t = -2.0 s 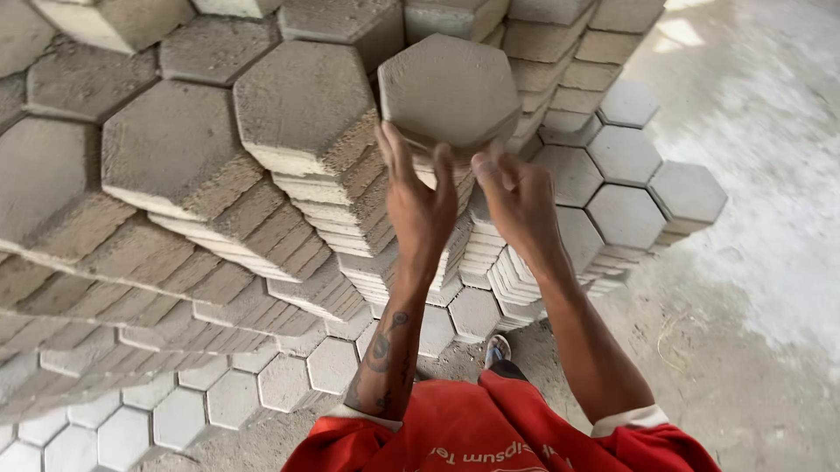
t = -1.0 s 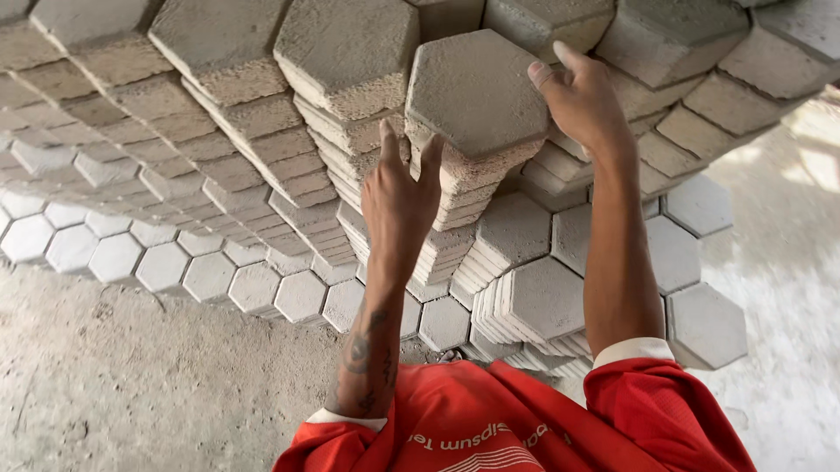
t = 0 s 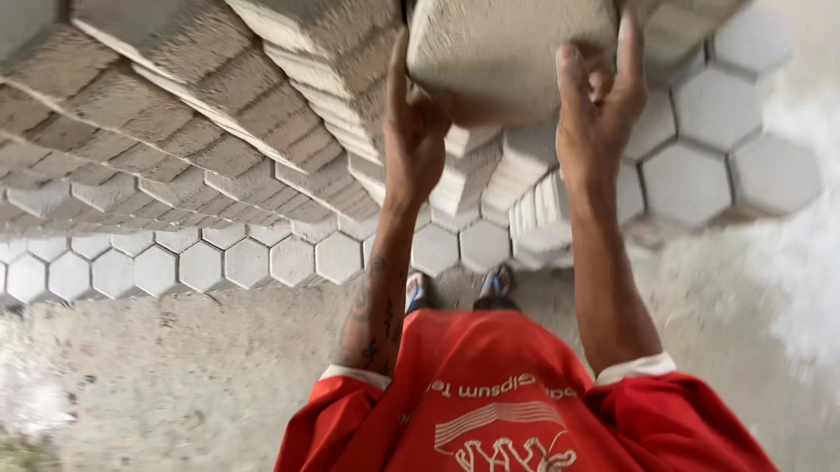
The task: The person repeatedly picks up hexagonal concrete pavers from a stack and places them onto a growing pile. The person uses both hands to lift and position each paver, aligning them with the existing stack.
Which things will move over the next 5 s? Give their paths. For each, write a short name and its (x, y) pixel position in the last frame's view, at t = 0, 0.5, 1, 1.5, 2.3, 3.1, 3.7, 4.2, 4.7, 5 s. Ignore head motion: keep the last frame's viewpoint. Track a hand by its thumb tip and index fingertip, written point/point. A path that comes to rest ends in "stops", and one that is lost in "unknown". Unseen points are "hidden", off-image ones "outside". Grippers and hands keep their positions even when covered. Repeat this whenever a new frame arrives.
gray hexagonal concrete paver: (512, 46) (490, 229) (474, 253) (483, 222) (487, 211) stops
dark rough hexagonal concrete paver: hidden hidden hidden hidden hidden hidden outside outside (478, 5) (481, 22)
left hand: (441, 100)/(400, 40) (455, 248)/(438, 213) (458, 259)/(447, 241) (463, 232)/(451, 222) (462, 222)/(461, 219) (458, 232)/(453, 231) (418, 144)/(416, 119) (425, 89)/(403, 51) (458, 55)/(412, 33) (449, 35)/(428, 18)
right hand: (570, 48)/outside (516, 250)/(538, 240) (490, 259)/(501, 260) (500, 228)/(510, 227) (504, 221)/(497, 224) (493, 233)/(496, 240) (536, 50)/(538, 42) (514, 46)/(520, 81) outside outside

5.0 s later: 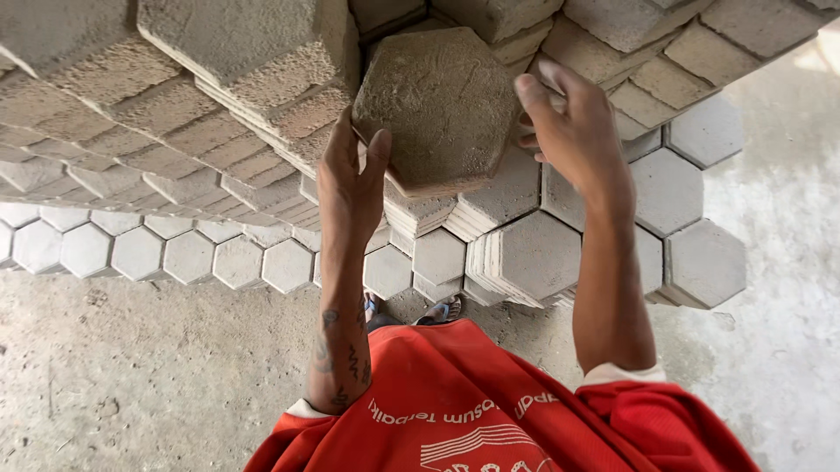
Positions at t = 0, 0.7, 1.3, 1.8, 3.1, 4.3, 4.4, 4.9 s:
dark rough hexagonal concrete paver: (436, 108) (445, 137) (430, 263) (434, 275) (451, 251) (443, 255) stops
gray hexagonal concrete paver: hidden hidden hidden hidden hidden (431, 96) (431, 96) (425, 126)
left hand: (385, 132)/(372, 104) (373, 170)/(350, 120) (388, 271)/(387, 247) (418, 277)/(413, 258) (426, 269)/(442, 248) (390, 244)/(395, 218) (386, 227)/(386, 193) (376, 177)/(353, 131)
right hand: (526, 82)/(528, 78) (486, 149)/(522, 124) (457, 284)/(473, 284) (445, 292)/(458, 289) (436, 289)/(452, 262) (459, 199)/(468, 192) (481, 152)/(489, 140) (445, 178)/(449, 174)

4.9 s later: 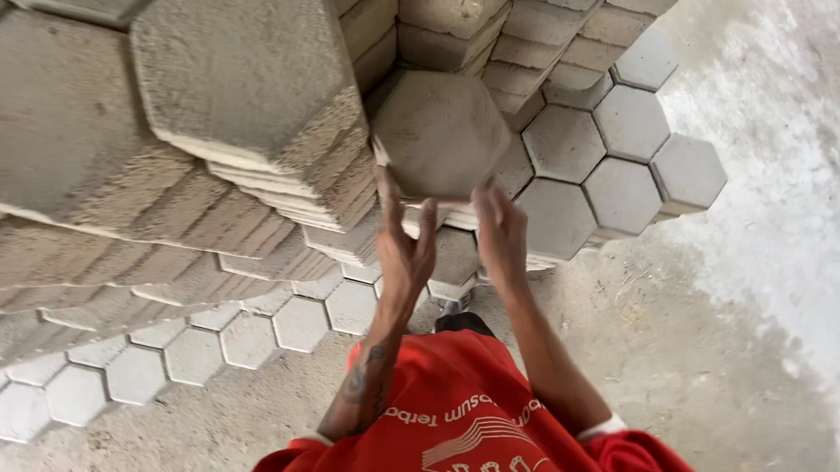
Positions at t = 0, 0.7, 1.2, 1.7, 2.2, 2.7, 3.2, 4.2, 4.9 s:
gray hexagonal concrete paver: (440, 135) (443, 137) (454, 157) (468, 281) (453, 301) (461, 261) (461, 256) (465, 250) (458, 267)
left hand: (428, 199)/(385, 163) (424, 182)/(385, 172) (418, 209)/(383, 184) (422, 301)/(405, 276) (435, 307)/(419, 291) (443, 276)/(427, 252) (444, 287)/(448, 265) (444, 286)/(451, 261) (400, 243)/(399, 223)
right hand: (490, 176)/(481, 171) (482, 107)/(493, 89) (495, 147)/(514, 116) (508, 294)/(520, 275) (474, 307)/(481, 301) (472, 274)/(490, 264) (458, 289)/(469, 269) (461, 287)/(471, 265) (470, 134)/(475, 137)

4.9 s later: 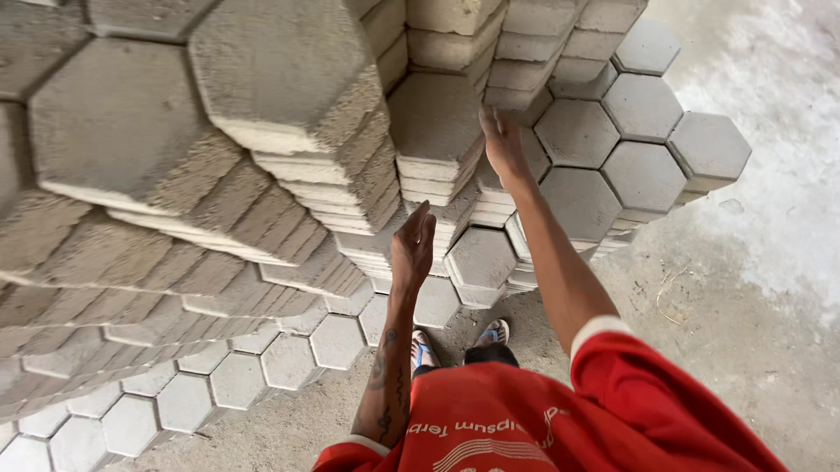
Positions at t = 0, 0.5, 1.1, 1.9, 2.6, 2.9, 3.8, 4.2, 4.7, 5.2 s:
gray hexagonal concrete paver: (434, 117) (459, 140) (460, 137) (489, 193) (501, 261) (498, 249) (501, 230) (500, 235) (500, 239) (506, 209)
left hand: (432, 217)/(428, 202) (449, 180)/(409, 159) (436, 175)/(393, 165) (458, 222)/(426, 194) (478, 276)/(462, 253) (478, 269)/(457, 246) (477, 271)/(488, 235) (477, 274)/(487, 239) (473, 284)/(482, 246) (452, 234)/(447, 225)
right hand: (487, 111)/(491, 117) (513, 182)/(501, 180) (493, 123)/(496, 125) (520, 196)/(529, 173) (519, 265)/(527, 262) (515, 265)/(527, 252) (502, 278)/(505, 244) (506, 274)/(505, 246) (502, 285)/(507, 257) (493, 138)/(494, 140)

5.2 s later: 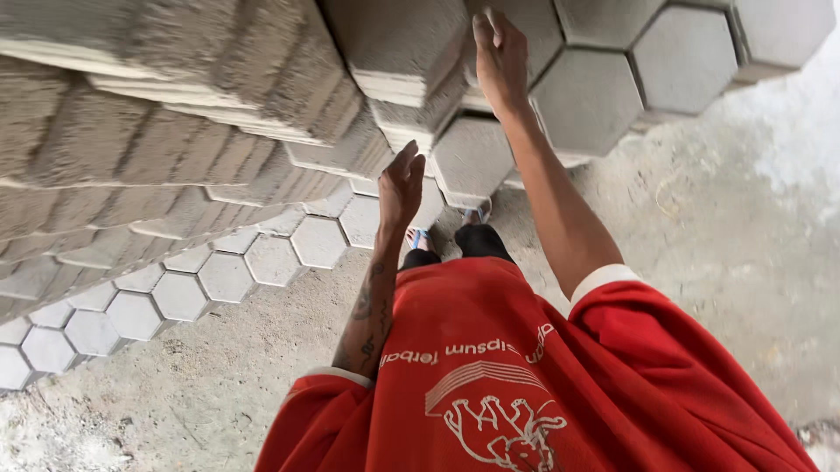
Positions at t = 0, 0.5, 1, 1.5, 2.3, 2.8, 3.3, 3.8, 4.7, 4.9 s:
gray hexagonal concrete paver: (398, 26) (419, 43) (427, 67) (481, 177) (491, 168) (491, 159) (491, 144) (491, 149) (483, 151) (483, 151)
left hand: (420, 158)/(416, 142) (392, 96)/(370, 86) (385, 110)/(370, 75) (431, 192)/(422, 170) (470, 193)/(457, 164) (475, 206)/(478, 174) (464, 190)/(475, 152) (464, 192)/(474, 160) (438, 165)/(433, 148) (412, 135)/(407, 120)
right hand: (478, 20)/(481, 20) (484, 74)/(478, 102) (472, 25)/(476, 21) (521, 184)/(535, 159) (493, 208)/(522, 176) (495, 203)/(507, 175) (491, 194)/(502, 158) (492, 195)/(517, 166) (500, 115)/(514, 89) (461, 21)/(466, 4)

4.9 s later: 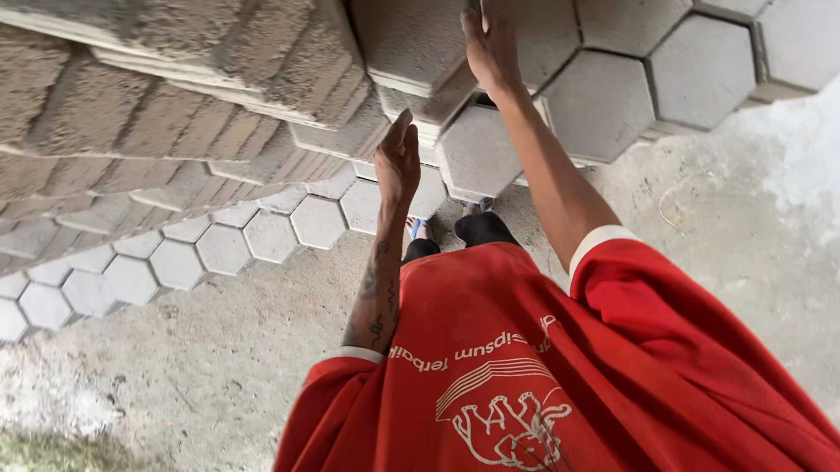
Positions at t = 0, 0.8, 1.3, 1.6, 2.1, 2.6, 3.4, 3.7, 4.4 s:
gray hexagonal concrete paver: (413, 33) (430, 78) (466, 141) (489, 169) (492, 167) (492, 148) (497, 140) (495, 147) (487, 153)
left hand: (411, 130)/(408, 114) (400, 111)/(398, 112) (427, 147)/(407, 128) (464, 161)/(446, 147) (473, 216)/(465, 174) (476, 196)/(480, 163) (470, 183)/(483, 153) (471, 191)/(484, 161) (466, 116)/(479, 96)
right hand: (470, 16)/outside (467, 26)/(465, 12) (506, 142)/(526, 132) (527, 181)/(526, 175) (493, 214)/(525, 183) (491, 196)/(508, 164) (491, 195)/(514, 159) (526, 188)/(524, 164) (516, 116)/(534, 80)

